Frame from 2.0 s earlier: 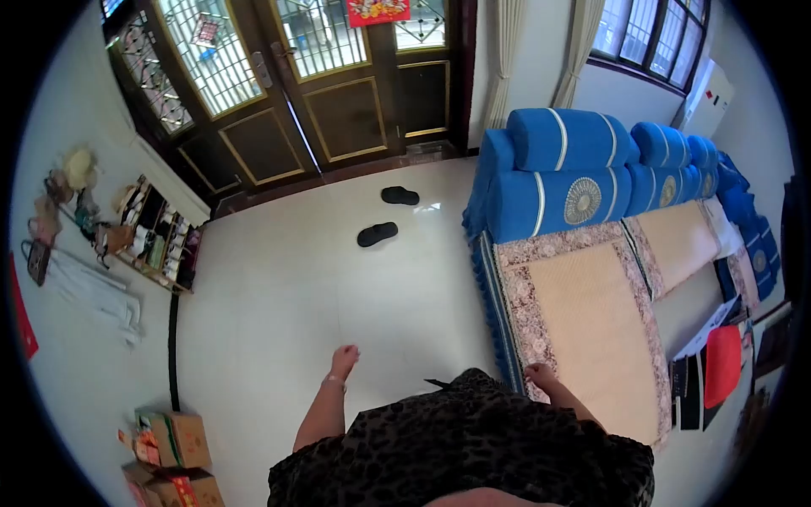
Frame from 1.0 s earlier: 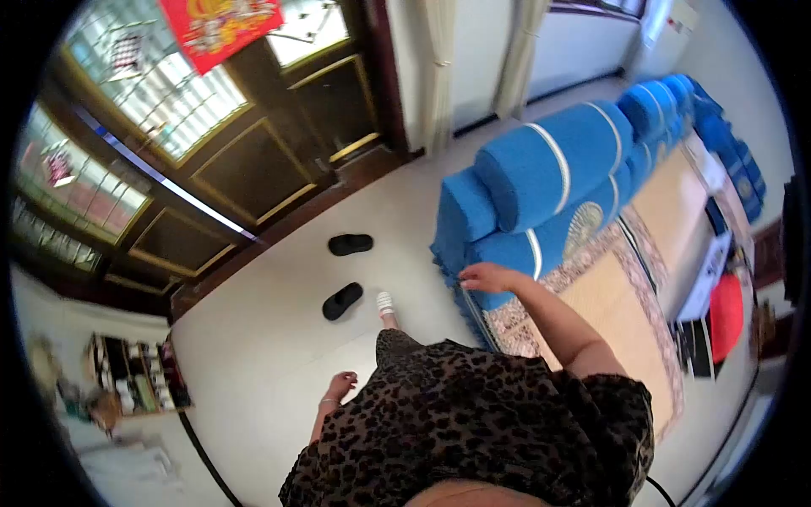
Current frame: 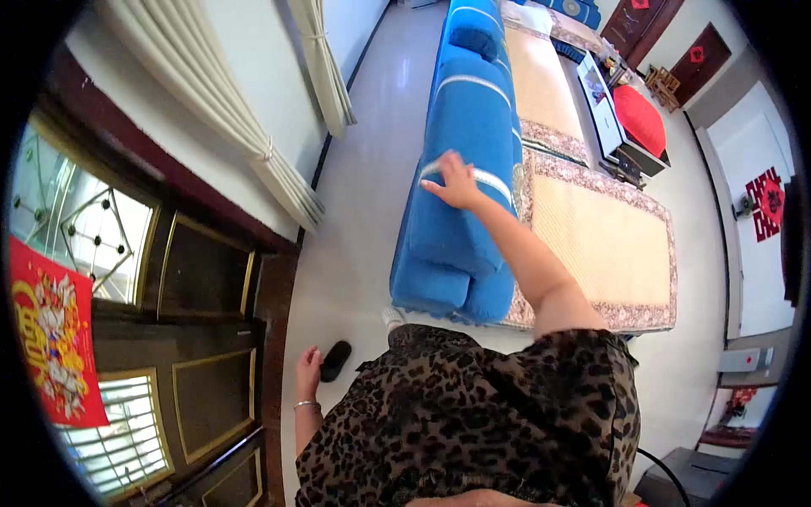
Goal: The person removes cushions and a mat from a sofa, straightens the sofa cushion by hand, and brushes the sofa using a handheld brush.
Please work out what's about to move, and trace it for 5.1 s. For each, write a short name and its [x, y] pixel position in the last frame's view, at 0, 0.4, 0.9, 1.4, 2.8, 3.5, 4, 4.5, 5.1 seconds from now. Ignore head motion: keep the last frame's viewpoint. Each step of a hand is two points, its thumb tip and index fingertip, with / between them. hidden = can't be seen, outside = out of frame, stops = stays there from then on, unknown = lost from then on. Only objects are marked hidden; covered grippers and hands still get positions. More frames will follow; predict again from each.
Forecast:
left hand: [318, 351]/[316, 347] [312, 302]/[312, 299] [328, 271]/[328, 270] [319, 200]/[322, 203] [449, 56]/[454, 56] [486, 82]/[480, 83] stops
right hand: [426, 184]/[443, 157] [436, 136]/[453, 114] [453, 104]/[464, 100] [432, 61]/[449, 51] [482, 89]/[502, 86] [508, 143]/[514, 159] [504, 112]/[506, 130] [506, 115]/[510, 129] [506, 94]/[499, 112]

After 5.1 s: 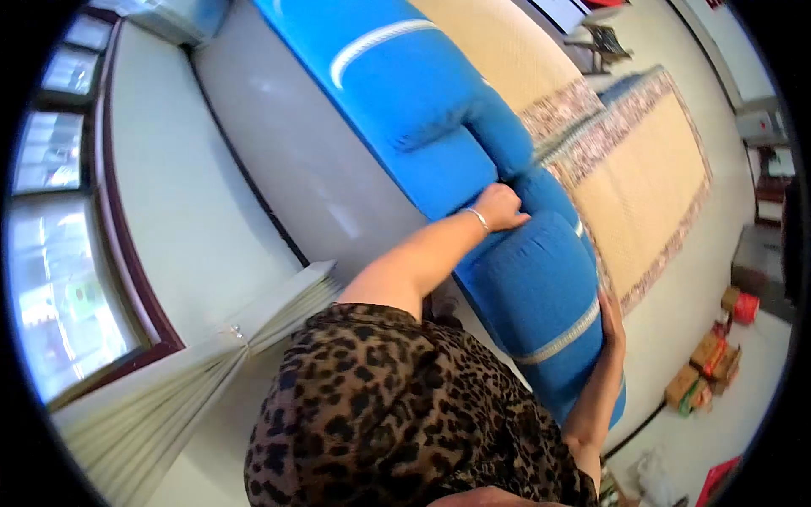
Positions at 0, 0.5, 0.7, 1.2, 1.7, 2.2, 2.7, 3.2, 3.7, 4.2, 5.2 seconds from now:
left hand: [527, 219]/[507, 210] [494, 240]/[494, 202] [487, 244]/[475, 202] [483, 242]/[475, 203] [484, 236]/[478, 211] [462, 235]/[465, 238] [462, 234]/[472, 236] [460, 233]/[463, 228] [473, 237]/[478, 244] [605, 309]/[625, 285] [587, 301]/[602, 276]
right hand: [600, 287]/[589, 291] [596, 284]/[599, 272] [591, 280]/[596, 267] [624, 390]/[619, 393] [598, 421]/[584, 412] [595, 418]/[580, 411] [591, 425]/[576, 417] [591, 427]/[576, 420] [651, 417]/[652, 416] [647, 352]/[663, 342] [631, 405]/[631, 408]

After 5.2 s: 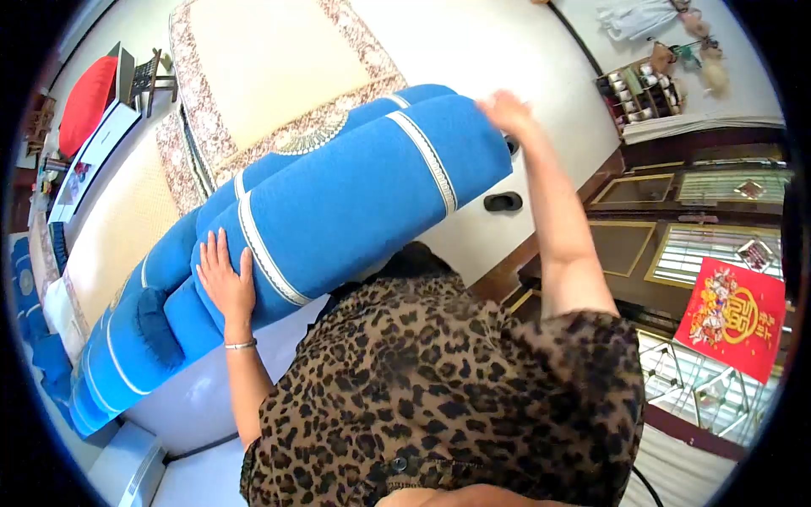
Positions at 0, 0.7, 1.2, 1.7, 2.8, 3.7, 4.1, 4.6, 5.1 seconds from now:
blue back cushion with medallion: [310, 137] [310, 137] [310, 137] [310, 137] [310, 137] [310, 137] [310, 137] [310, 137] [321, 151]
left hand: [245, 255]/[219, 235] [353, 164]/[332, 145] [348, 160]/[327, 146] [346, 168]/[328, 149] [421, 112]/[407, 105] [419, 105]/[404, 99] [417, 104]/[399, 101] [411, 76]/[399, 105] [377, 103]/[392, 134]
right hand: [476, 103]/[491, 95] [457, 58]/[460, 46] [431, 68]/[441, 63] [443, 95]/[449, 107] [525, 128]/[523, 127] [431, 84]/[420, 69] [363, 39]/[357, 29] [390, 59]/[381, 62] [417, 15]/[421, 17]

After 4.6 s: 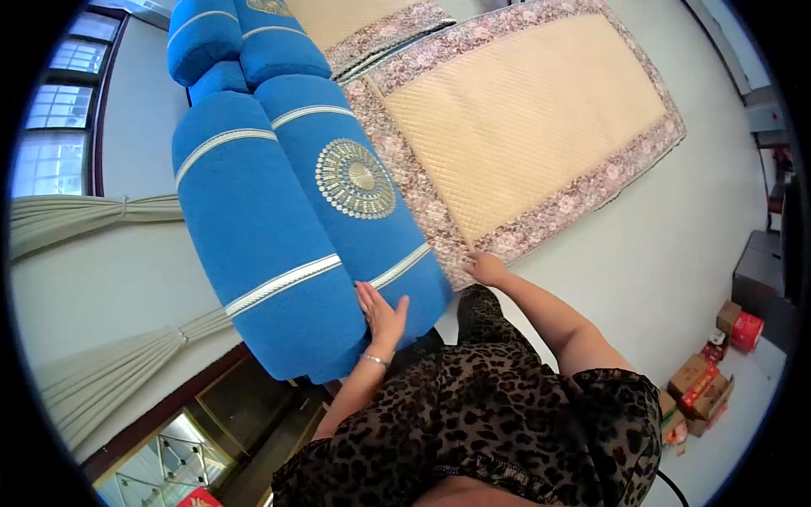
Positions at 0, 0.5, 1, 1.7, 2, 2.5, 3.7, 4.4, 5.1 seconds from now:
blue back cushion with medallion: [348, 193] [353, 193] [405, 164] [436, 154] [449, 140] [461, 108] [407, 23] [368, 19] [368, 19]
beige quilted mat with floral border: [513, 127] [513, 127] [513, 127] [513, 127] [513, 127] [513, 127] [513, 127] [492, 99] [555, 91]
left hand: [407, 299]/[365, 284] [379, 257]/[342, 274] [434, 259]/[415, 249] [426, 264]/[440, 271] [452, 251]/[468, 254] [510, 223]/[474, 219] [340, 69]/[344, 70] [418, 185]/[403, 185] [476, 119]/[450, 125]
right hand: [462, 270]/[467, 257] [559, 298]/[561, 301] [454, 227]/[473, 194] [496, 203]/[504, 193] [526, 172]/[522, 167] [548, 135]/[544, 130] outside [457, 136]/[461, 131] [496, 162]/[489, 146]

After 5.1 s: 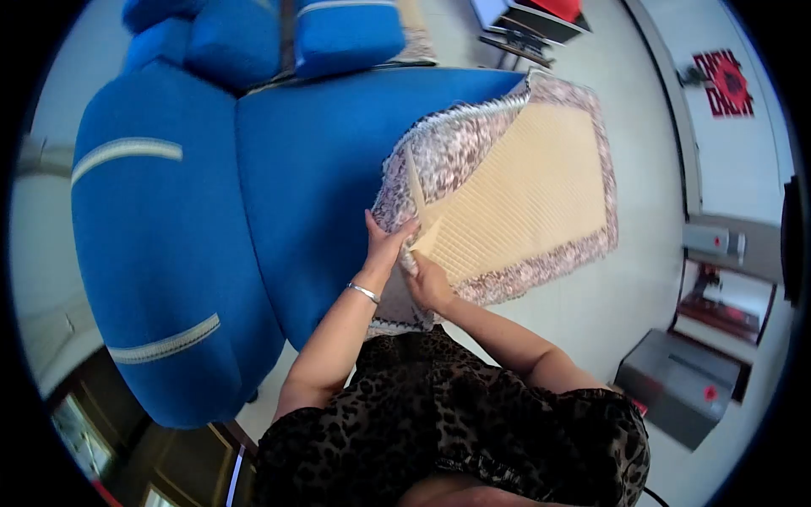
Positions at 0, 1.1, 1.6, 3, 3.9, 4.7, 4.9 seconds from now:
beige quilted mat with floral border: [501, 196] [577, 264] [596, 297] [636, 278] [632, 339] [639, 381] [601, 395]
left hand: [408, 224]/[376, 210] [478, 336]/[465, 319] [546, 326]/[539, 300] [565, 359]/[559, 344] [595, 333]/[593, 317] [507, 411]/[502, 403] [425, 442]/[422, 430]
right hand: [410, 273]/[409, 253] [556, 305]/[549, 299] [560, 324]/[550, 322] [646, 251]/[646, 241] [659, 340]/[644, 302] [714, 297]/[708, 270] [687, 278]/[686, 255]

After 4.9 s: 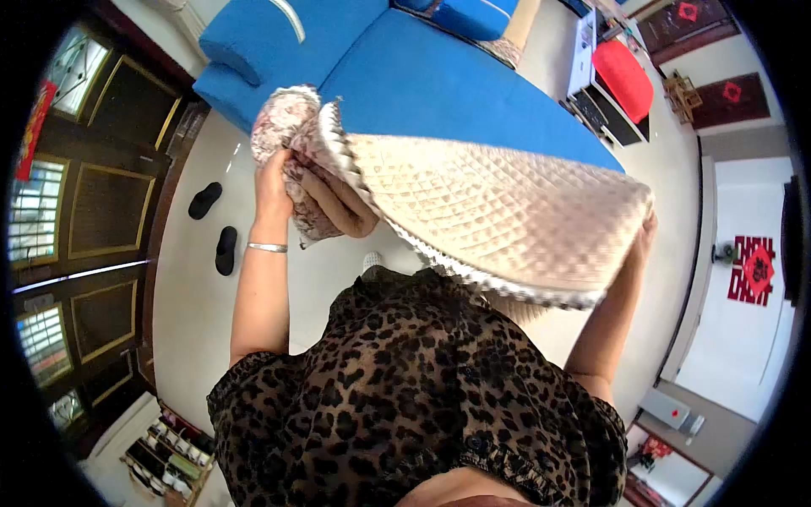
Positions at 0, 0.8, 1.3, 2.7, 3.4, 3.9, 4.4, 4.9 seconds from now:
beige quilted mat with floral border: [475, 215] [503, 248] [512, 222] [553, 93] [554, 48] outside stops
left hand: [281, 148]/[289, 146] [401, 132]/[405, 133] [608, 301]/[604, 277] [532, 132]/[538, 136] [362, 153]/[356, 163] [337, 97]/[313, 82] [275, 48]/[242, 30] [261, 35]/[224, 23]
right hand: [636, 206]/[637, 188] [634, 280]/[630, 273] [522, 285]/[549, 250] [560, 164]/[552, 144] [610, 7]/[595, 3] [456, 42]/[447, 45] outside outside

